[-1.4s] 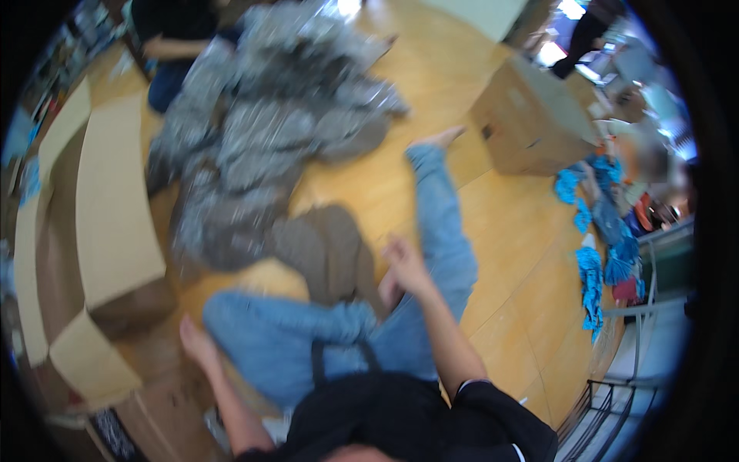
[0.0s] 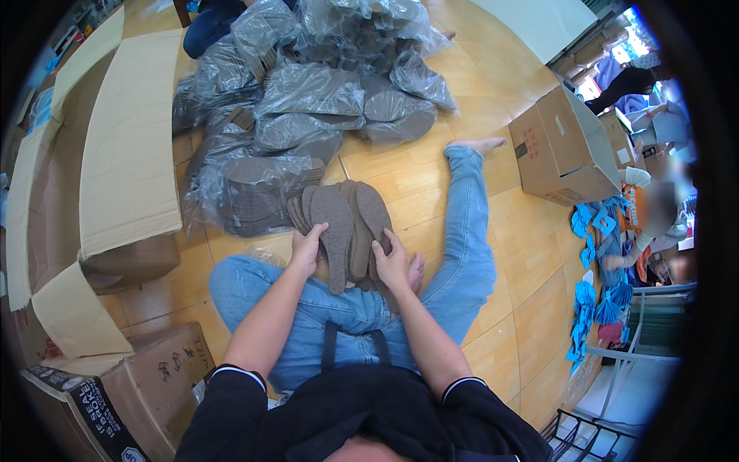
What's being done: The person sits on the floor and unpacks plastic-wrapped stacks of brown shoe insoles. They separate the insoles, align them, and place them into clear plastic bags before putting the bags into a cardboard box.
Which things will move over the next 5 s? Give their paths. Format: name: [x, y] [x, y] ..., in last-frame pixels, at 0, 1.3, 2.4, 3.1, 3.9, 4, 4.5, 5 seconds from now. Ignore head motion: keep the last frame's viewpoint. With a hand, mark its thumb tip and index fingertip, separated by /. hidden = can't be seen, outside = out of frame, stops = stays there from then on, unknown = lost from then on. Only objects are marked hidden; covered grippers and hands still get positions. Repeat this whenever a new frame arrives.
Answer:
stack of brown insoles: [331, 225] [305, 225] [320, 202] [334, 215] [349, 224] [351, 223] [353, 220] [358, 221]
left hand: [327, 223]/[320, 219] [284, 211]/[303, 202] [306, 209]/[334, 200] [332, 221]/[340, 205] [339, 221]/[349, 212] [339, 223]/[344, 210] [333, 216]/[334, 202] [312, 203]/[341, 205]
right hand: [375, 243]/[387, 230] [379, 238]/[405, 219] [332, 226]/[348, 208] [361, 228]/[371, 215] [375, 230]/[402, 208] [364, 230]/[386, 209] [376, 219]/[402, 211] [385, 223]/[411, 210]

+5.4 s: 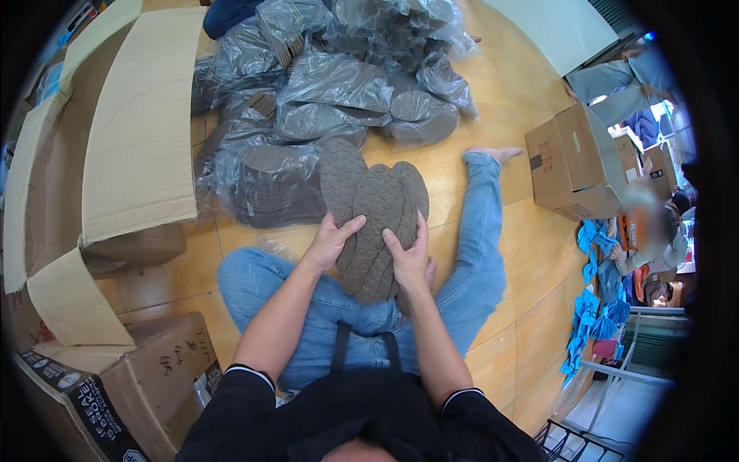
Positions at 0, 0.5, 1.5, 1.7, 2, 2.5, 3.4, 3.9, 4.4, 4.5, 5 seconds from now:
stack of brown insoles: [373, 222] [388, 223] [385, 223] [400, 225] [377, 228] [382, 237] [378, 258] [342, 253] [326, 259] [325, 259] [288, 270]
single brown insole: hidden hidden hidden hidden hidden hidden [432, 258] [419, 258] [397, 258] [395, 260] [356, 267]
left hand: [352, 207]/[363, 203] [335, 199]/[363, 202] [361, 220]/[366, 206] [343, 213]/[320, 185] [355, 215]/[355, 193] [380, 235]/[343, 202] [351, 236]/[369, 220] [334, 254]/[292, 214] [314, 247]/[277, 216] [310, 245]/[277, 218] [273, 261]/[233, 234]
right hand: [386, 232]/[414, 211] [418, 228]/[440, 212] [407, 228]/[430, 209] [421, 226]/[440, 209] [390, 231]/[429, 207] [416, 235]/[411, 205] [444, 263]/[442, 236] [433, 263]/[428, 238] [412, 266]/[404, 242] [415, 266]/[402, 244] [376, 274]/[362, 252]

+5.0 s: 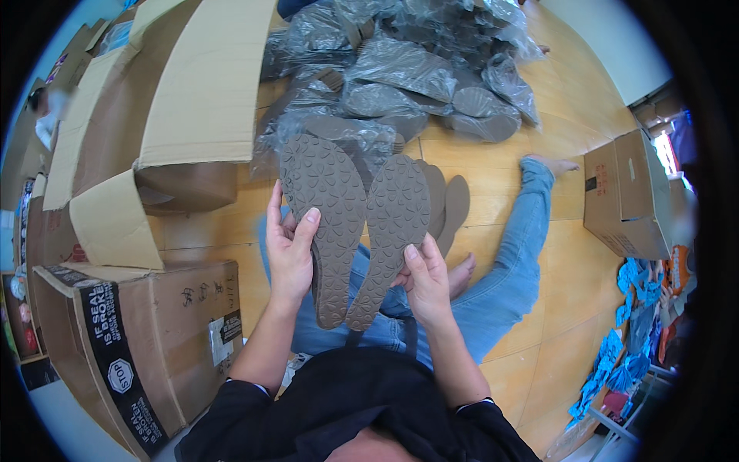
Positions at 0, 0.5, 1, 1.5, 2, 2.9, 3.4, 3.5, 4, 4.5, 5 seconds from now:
stack of brown insoles: [327, 225] [320, 231] [329, 247] [363, 249] [376, 255] [465, 253] [436, 258] [448, 251] [405, 226] [430, 217] [467, 216]
single brown insole: [393, 237] [387, 238] [406, 248] [399, 252] hidden hidden hidden hidden hidden hidden [399, 207]
left hand: [314, 212]/[283, 184] [308, 224]/[274, 193] [297, 221]/[335, 218] [326, 224]/[362, 222] [340, 234]/[387, 232] [450, 322]/[473, 245] [443, 302]/[444, 253] [445, 287]/[444, 242] [367, 193]/[411, 191] [394, 210]/[407, 200] [393, 199]/[397, 192]
right hand: [411, 246]/[402, 224] [402, 253]/[395, 232] [431, 252]/[419, 234] [404, 266]/[407, 239] [390, 285]/[431, 222] [483, 232]/[446, 217] [446, 240]/[420, 229] [461, 235]/[435, 224] [493, 247]/[470, 214] [434, 229]/[448, 206] [471, 212]/[481, 196]

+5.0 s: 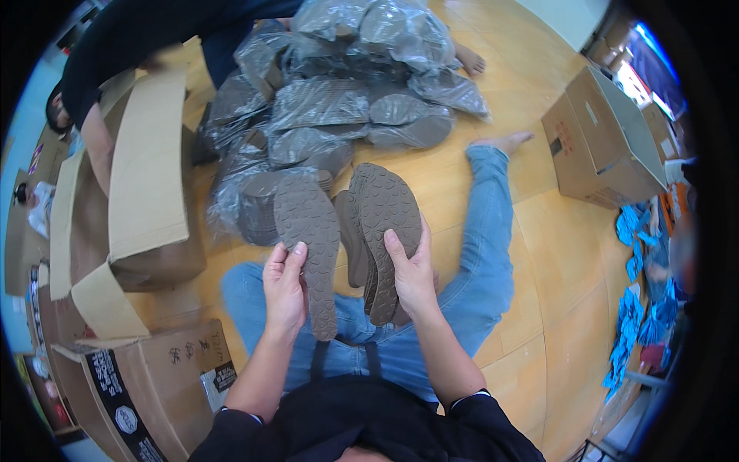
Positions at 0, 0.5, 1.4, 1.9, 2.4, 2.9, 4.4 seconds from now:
stack of brown insoles: [386, 237] [323, 230] [394, 196] [442, 215] stops
single brown insole: [311, 248] [259, 248] [72, 422] hidden hidden hidden hidden
stack of brown insoles: [352, 237] [352, 237] [352, 237] [352, 237] [362, 235] [352, 248] [330, 247]
left hand: [300, 243]/[305, 236] [253, 256]/[230, 230] [61, 414]/[44, 368] [355, 254]/[331, 243] [363, 256]/[347, 247] [364, 262]/[348, 243] [358, 247]/[357, 243]
right hand: [386, 232]/[406, 209] [327, 233]/[338, 179] [413, 175]/[416, 152] [442, 205]/[463, 195] [399, 246]/[417, 221] [375, 260]/[384, 255] [357, 267]/[368, 247]

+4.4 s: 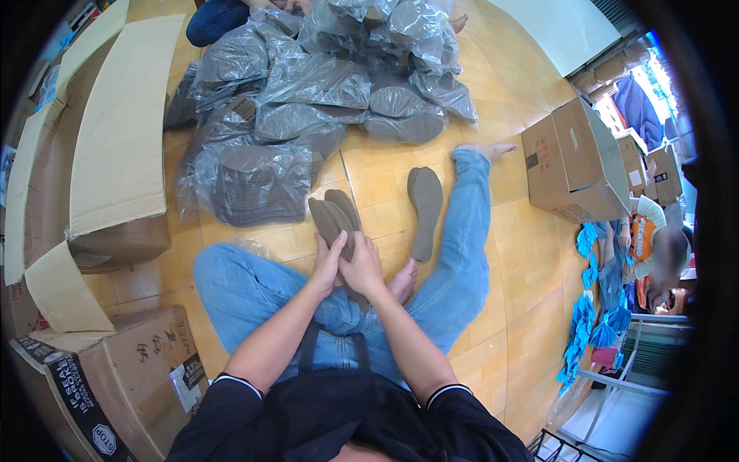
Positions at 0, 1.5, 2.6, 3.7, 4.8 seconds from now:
stack of brown insoles: [336, 234] [353, 231] [341, 243] [341, 246] [349, 248]
left hand: [342, 235]/[337, 230] [344, 262]/[336, 235] [319, 248]/[326, 241] [331, 265]/[328, 237] [323, 254]/[338, 247]
right hand: [338, 256]/[350, 236] [386, 239]/[388, 218] [391, 238]/[383, 217] [424, 244]/[417, 231] [416, 252]/[394, 236]

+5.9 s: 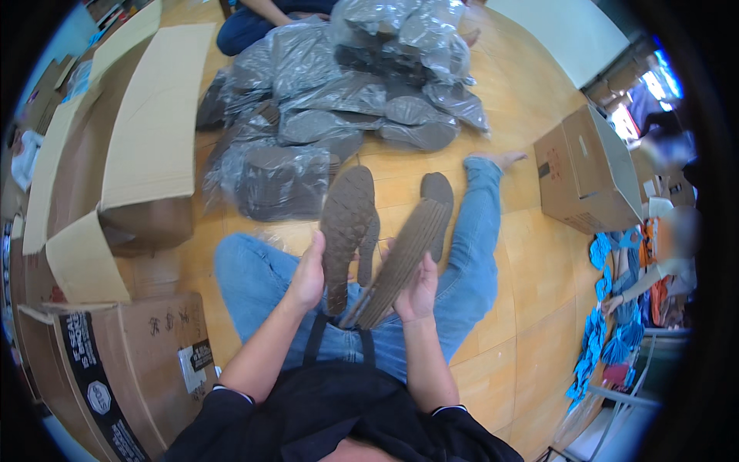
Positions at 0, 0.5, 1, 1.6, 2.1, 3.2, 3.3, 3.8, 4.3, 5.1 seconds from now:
stack of brown insoles: [375, 248] [291, 230] [320, 219] [291, 227] [338, 256] [329, 241] [325, 235] [391, 235] [343, 282] [315, 250]
left hand: [316, 234]/[349, 234] [260, 238]/[287, 214] [242, 225]/[275, 190] [259, 235]/[303, 203] [239, 219]/[268, 193] [232, 242]/[295, 185] [261, 243]/[313, 193] [391, 272]/[365, 237] [307, 251]/[358, 221] [249, 216]/[293, 197]
right hand: [420, 252]/[403, 237] [346, 257]/[357, 227] [399, 240]/[386, 233] [364, 252]/[352, 246] [419, 241]/[406, 224] [434, 238]/[410, 230] [418, 240]/[394, 232] [402, 262]/[380, 247] [380, 277]/[325, 301] [402, 274]/[359, 240]

